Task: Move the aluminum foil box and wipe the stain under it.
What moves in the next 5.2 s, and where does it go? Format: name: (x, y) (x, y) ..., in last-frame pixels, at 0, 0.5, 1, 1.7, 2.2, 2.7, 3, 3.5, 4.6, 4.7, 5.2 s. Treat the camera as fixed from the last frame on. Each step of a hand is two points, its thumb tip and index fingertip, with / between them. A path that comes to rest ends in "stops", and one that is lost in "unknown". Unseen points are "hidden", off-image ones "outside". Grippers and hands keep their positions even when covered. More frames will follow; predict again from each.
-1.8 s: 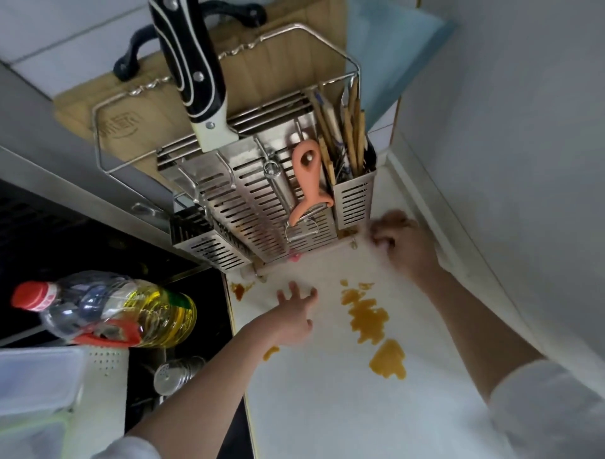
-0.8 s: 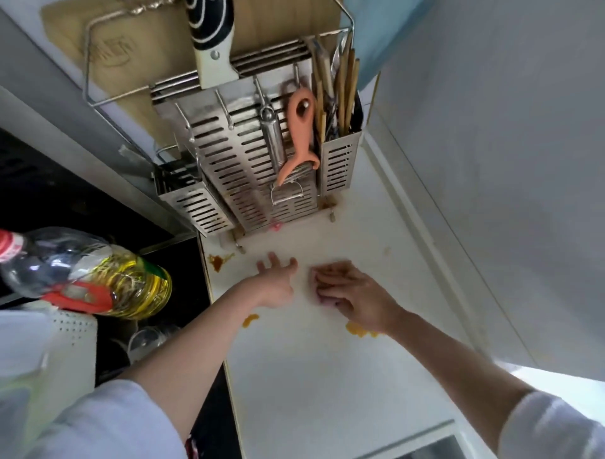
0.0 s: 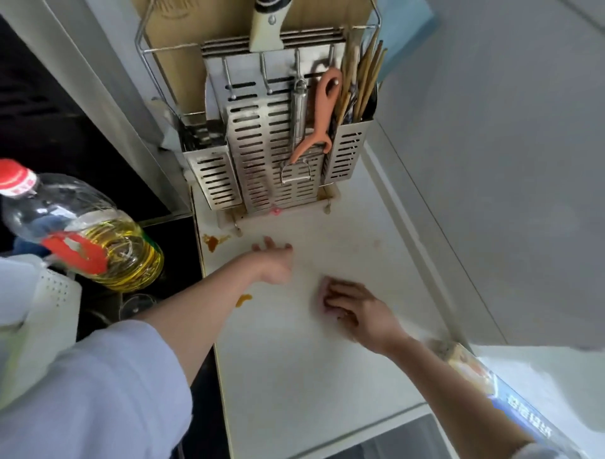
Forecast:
pink cleaning cloth: (337, 298) (366, 296) (318, 220) (338, 273) (295, 270) (342, 258) (328, 308) (380, 326) (399, 347) (355, 371) (332, 384)
left hand: (275, 262)/(279, 243) (269, 279)/(277, 254) (248, 269)/(262, 254) (260, 268)/(265, 278) (251, 273)/(261, 270) (248, 276)/(253, 283) (259, 271)/(265, 267) (270, 271)/(262, 264) (280, 282)/(297, 257) stops
right hand: (343, 318)/(326, 307) (371, 304)/(354, 290) (320, 231)/(313, 215) (322, 292)/(326, 284) (292, 286)/(281, 274) (343, 263)/(335, 253) (325, 326)/(321, 324) (371, 352)/(367, 332) (387, 370)/(388, 354) (343, 396)/(338, 377) (321, 407)/(315, 388)

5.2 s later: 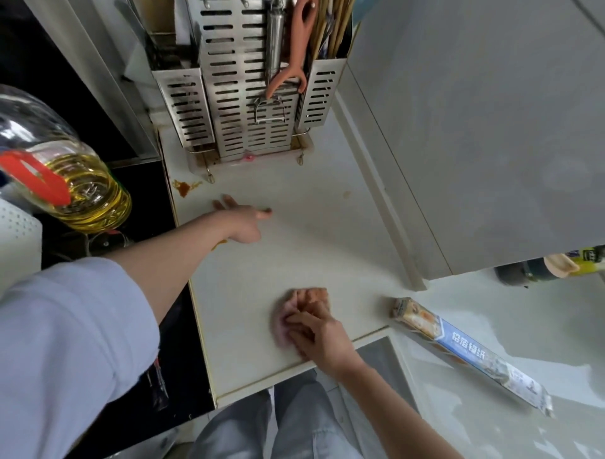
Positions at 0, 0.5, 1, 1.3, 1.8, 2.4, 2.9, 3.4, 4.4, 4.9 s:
pink cleaning cloth: (301, 314) (262, 335) (252, 345) (349, 303) (321, 257) (355, 197) (307, 184) (240, 210) (249, 206) (219, 275)
left hand: (251, 230)/(270, 207) (258, 282)/(267, 270) (215, 310)/(250, 281) (205, 311)/(244, 280) (212, 307)/(228, 271) (206, 300)/(189, 265) (195, 306)/(187, 270) (197, 313)/(197, 268) (207, 308)/(174, 269) (189, 308)/(175, 268)
right hand: (291, 333)/(285, 319) (258, 367)/(253, 353) (255, 377)/(255, 378) (342, 325)/(338, 319) (316, 272)/(310, 262) (349, 205)/(353, 188) (303, 191)/(297, 181) (237, 226)/(221, 210) (250, 224)/(233, 222) (230, 291)/(209, 297)

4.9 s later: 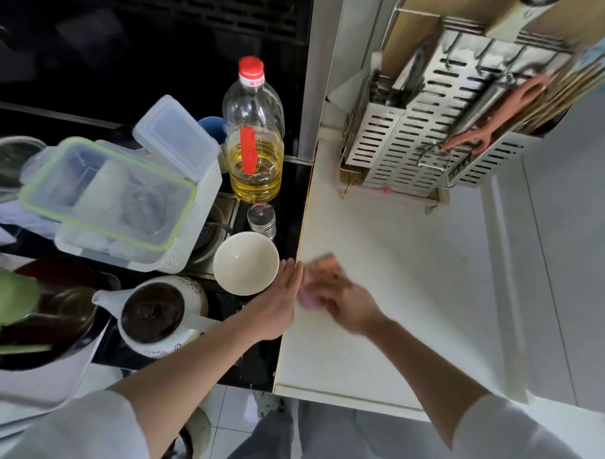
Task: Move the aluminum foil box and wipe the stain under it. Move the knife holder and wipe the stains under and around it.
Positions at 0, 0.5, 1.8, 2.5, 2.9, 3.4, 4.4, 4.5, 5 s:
pink cleaning cloth: (320, 278) (304, 323) (405, 235) (359, 263) (381, 281) (381, 281) (381, 281) (381, 281) (392, 282)
steel knife holder with utensils and cutting boards: (448, 106) (448, 106) (448, 106) (448, 106) (448, 106) (446, 109) (499, 142) (498, 145) (490, 146)
left hand: (289, 294)/(294, 256) (290, 297)/(300, 263) (285, 301)/(310, 272) (285, 301)/(311, 276) (351, 219)/(335, 188) (411, 135)/(377, 69) (452, 187)/(415, 120) (439, 194)/(416, 125) (397, 276)/(387, 263)
right hand: (325, 297)/(307, 293) (301, 352)/(282, 344) (388, 235)/(384, 226) (360, 281)/(339, 269) (426, 247)/(426, 228) (468, 153)/(502, 127) (534, 157)/(520, 140) (530, 158)/(523, 139) (435, 245)/(445, 237)

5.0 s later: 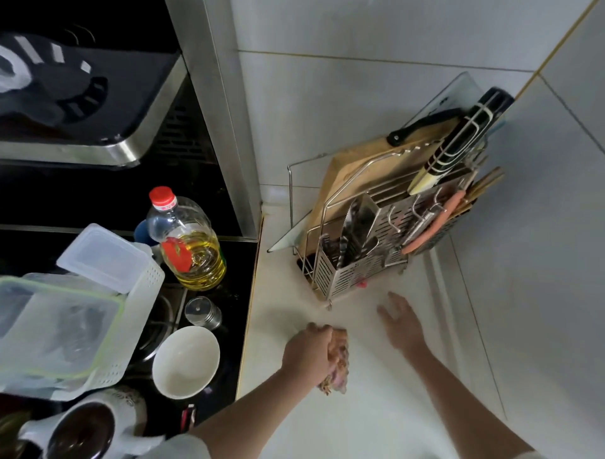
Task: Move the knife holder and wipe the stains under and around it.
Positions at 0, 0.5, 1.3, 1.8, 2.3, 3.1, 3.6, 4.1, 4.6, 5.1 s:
pink cleaning cloth: (333, 360) (320, 357) (312, 335) (278, 291) (273, 266) (277, 224) (299, 227) (320, 229) (286, 229) (280, 294)
left hand: (339, 351)/(330, 337) (309, 345)/(301, 333) (305, 357)/(310, 329) (275, 304)/(287, 280) (276, 278)/(283, 257) (278, 230)/(274, 215) unknown
right hand: (377, 309)/(388, 298) (310, 350)/(323, 358) (362, 338)/(371, 319) (328, 340)/(361, 305) (327, 337)/(360, 304) stops

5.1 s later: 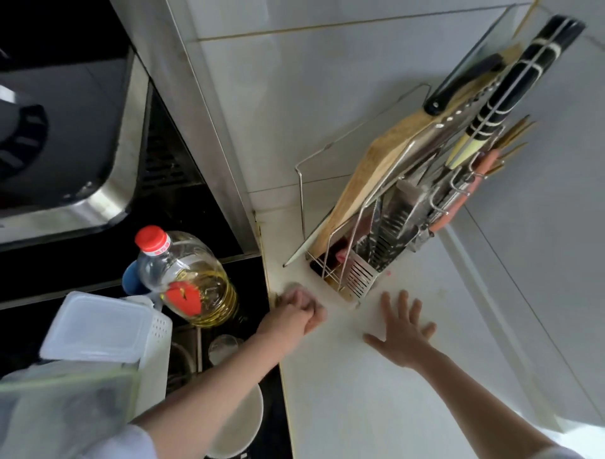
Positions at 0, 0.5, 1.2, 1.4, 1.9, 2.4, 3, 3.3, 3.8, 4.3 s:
pink cleaning cloth: (302, 305) (317, 321) (322, 415) outside outside outside (365, 436) (319, 366) (304, 310) (281, 261)
left hand: (303, 317)/(314, 301) (323, 343)/(324, 307) (323, 444)/(325, 397) outside/(400, 446) outside (360, 445)/outside (351, 412)/(349, 396) (340, 385)/(331, 352) (310, 341)/(314, 298) (291, 281)/(292, 252)
right hand: (362, 336)/(386, 293) (363, 334)/(388, 292) (440, 415)/(422, 369) (447, 416)/(422, 370) (439, 419)/(421, 371) outside/(380, 420) (408, 374)/(404, 353) (406, 359)/(416, 326) (383, 349)/(410, 309) (382, 349)/(408, 307)

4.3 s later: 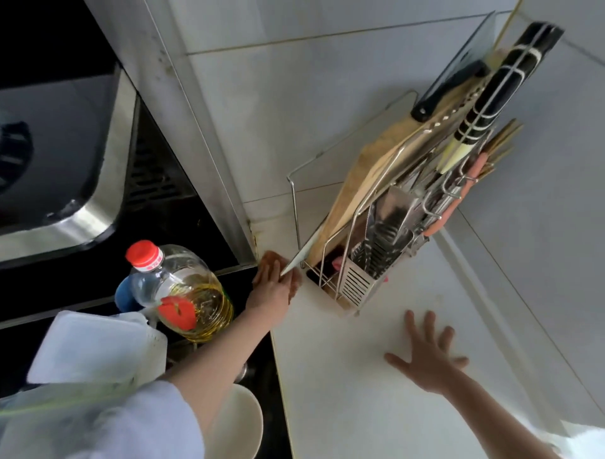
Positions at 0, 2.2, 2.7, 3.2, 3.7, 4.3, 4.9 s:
pink cleaning cloth: (277, 271) hidden hidden (271, 235) (279, 257) (279, 272) (276, 267)
right hand: (382, 356)/(407, 313) (355, 357)/(394, 303) (352, 358)/(386, 299) (351, 357)/(381, 300) (351, 361)/(381, 301) (349, 359)/(381, 291) (351, 362)/(381, 293)

